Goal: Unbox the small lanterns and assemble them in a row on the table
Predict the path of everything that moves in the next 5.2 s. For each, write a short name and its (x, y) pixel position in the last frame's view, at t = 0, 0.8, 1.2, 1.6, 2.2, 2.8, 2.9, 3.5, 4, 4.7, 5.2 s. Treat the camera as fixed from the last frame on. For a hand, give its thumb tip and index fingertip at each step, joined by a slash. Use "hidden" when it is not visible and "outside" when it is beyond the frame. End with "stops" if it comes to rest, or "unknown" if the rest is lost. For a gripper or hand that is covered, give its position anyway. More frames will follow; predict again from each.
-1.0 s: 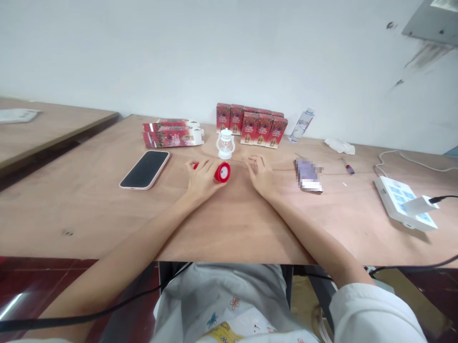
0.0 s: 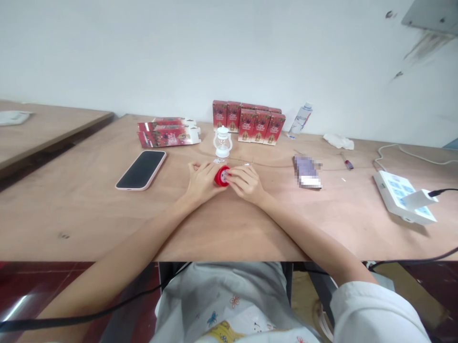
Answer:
small red lantern: (217, 174) (218, 175) (217, 173) (218, 172) (220, 175) (232, 166) (237, 161) (244, 155) stops
left hand: (227, 181)/(225, 167) (228, 181)/(226, 169) (227, 179)/(224, 166) (227, 178)/(224, 165) (226, 181)/(228, 164) (235, 173)/(236, 160) (241, 168)/(242, 156) (247, 164)/(247, 152) stops
right hand: (228, 181)/(225, 180) (226, 184)/(223, 183) (229, 179)/(226, 181) (247, 161)/(248, 165) (231, 177)/(228, 176) (241, 168)/(237, 168) (245, 164)/(242, 163) (250, 155)/(248, 156) stops

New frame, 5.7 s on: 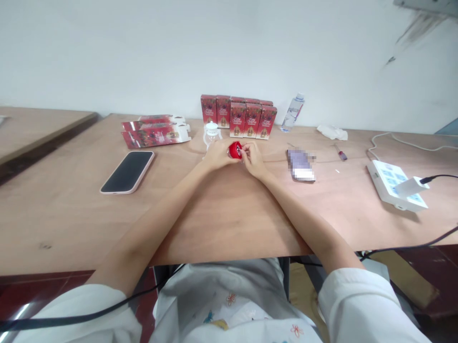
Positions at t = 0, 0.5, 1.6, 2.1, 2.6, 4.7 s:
small red lantern: (233, 150) (233, 148) (230, 136) (213, 122) (216, 121) (232, 139)
left hand: (241, 159)/(240, 145) (240, 158)/(238, 142) (240, 144)/(250, 142) (228, 130)/(239, 122) (226, 130)/(241, 125) (248, 170)/(255, 159)
right hand: (241, 150)/(241, 152) (242, 154)/(244, 156) (244, 151)/(239, 148) (235, 152)/(236, 150) (237, 155)/(237, 155) (258, 140)/(253, 132)

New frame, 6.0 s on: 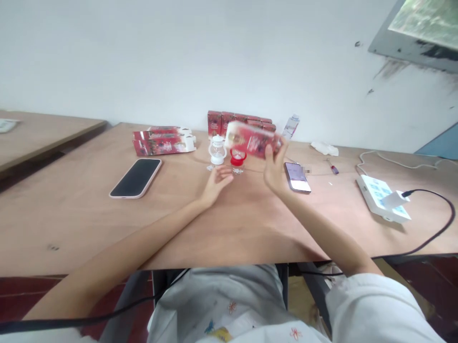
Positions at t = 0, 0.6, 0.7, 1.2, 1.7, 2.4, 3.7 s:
red printed cardboard box: (253, 141) (231, 178) (232, 178) (228, 174) (233, 171) (204, 163) (223, 180)
left hand: (232, 177)/(227, 168) (219, 171)/(221, 170) (217, 169)/(221, 169) (212, 166)/(216, 169) (229, 185)/(216, 164) (223, 178)/(196, 149) (225, 186)/(232, 174)

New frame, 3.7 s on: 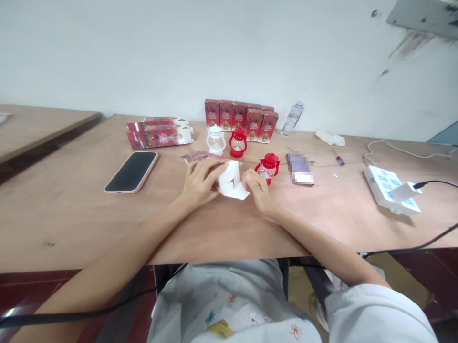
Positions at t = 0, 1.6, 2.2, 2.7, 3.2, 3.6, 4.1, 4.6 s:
small red lantern: (268, 169) (268, 169) (265, 166) (251, 173) (232, 173) (227, 169) (226, 174) (220, 168)
red printed cardboard box: (218, 174) (202, 174) (159, 128) (151, 120) stops
left hand: (222, 180)/(229, 167) (221, 188)/(221, 191) (180, 130)/(172, 121) (224, 171)/(218, 148) (236, 186)/(226, 172) (224, 167)/(217, 164) (223, 166)/(220, 171) (215, 160)/(209, 163)
right hand: (246, 176)/(246, 190) (238, 176)/(236, 169) (247, 177)/(246, 160) (245, 175)/(248, 160) (245, 178)/(244, 177) (262, 161)/(257, 165) (253, 170)/(256, 171) (263, 158)/(263, 161)

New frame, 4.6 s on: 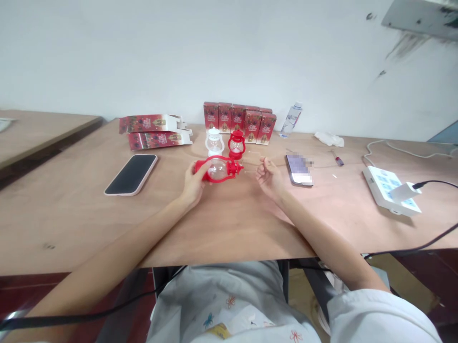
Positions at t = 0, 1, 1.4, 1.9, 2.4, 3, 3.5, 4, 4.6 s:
small red lantern: (218, 170) (218, 180) (221, 185) (218, 179) (218, 179) (218, 180) (219, 183) stops
left hand: (212, 162)/(207, 165) (226, 185)/(227, 173) (229, 190)/(233, 179) (227, 187)/(227, 172) (226, 186)/(227, 171) (226, 186)/(227, 169) (227, 190)/(229, 173) (229, 189)/(227, 174) (224, 192)/(230, 171)
right hand: (261, 160)/(260, 163) (235, 180)/(231, 181) (234, 185)/(229, 191) (258, 162)/(256, 165) (257, 165)/(253, 165) (233, 184)/(229, 184) (234, 190)/(228, 188) (229, 191)/(226, 189) (228, 193)/(224, 186)

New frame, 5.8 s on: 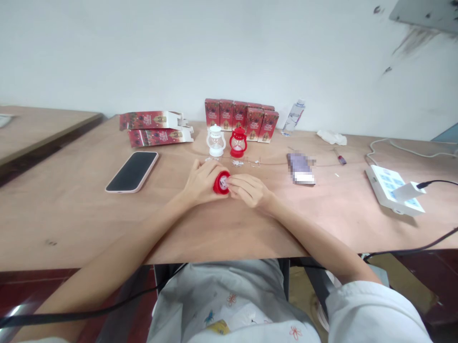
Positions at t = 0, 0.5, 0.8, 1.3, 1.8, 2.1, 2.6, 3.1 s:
right hand: (230, 194)/(226, 191) (257, 160)/(257, 164) (249, 166)/(247, 166) (230, 186)/(226, 184) (228, 190)/(225, 188) stops

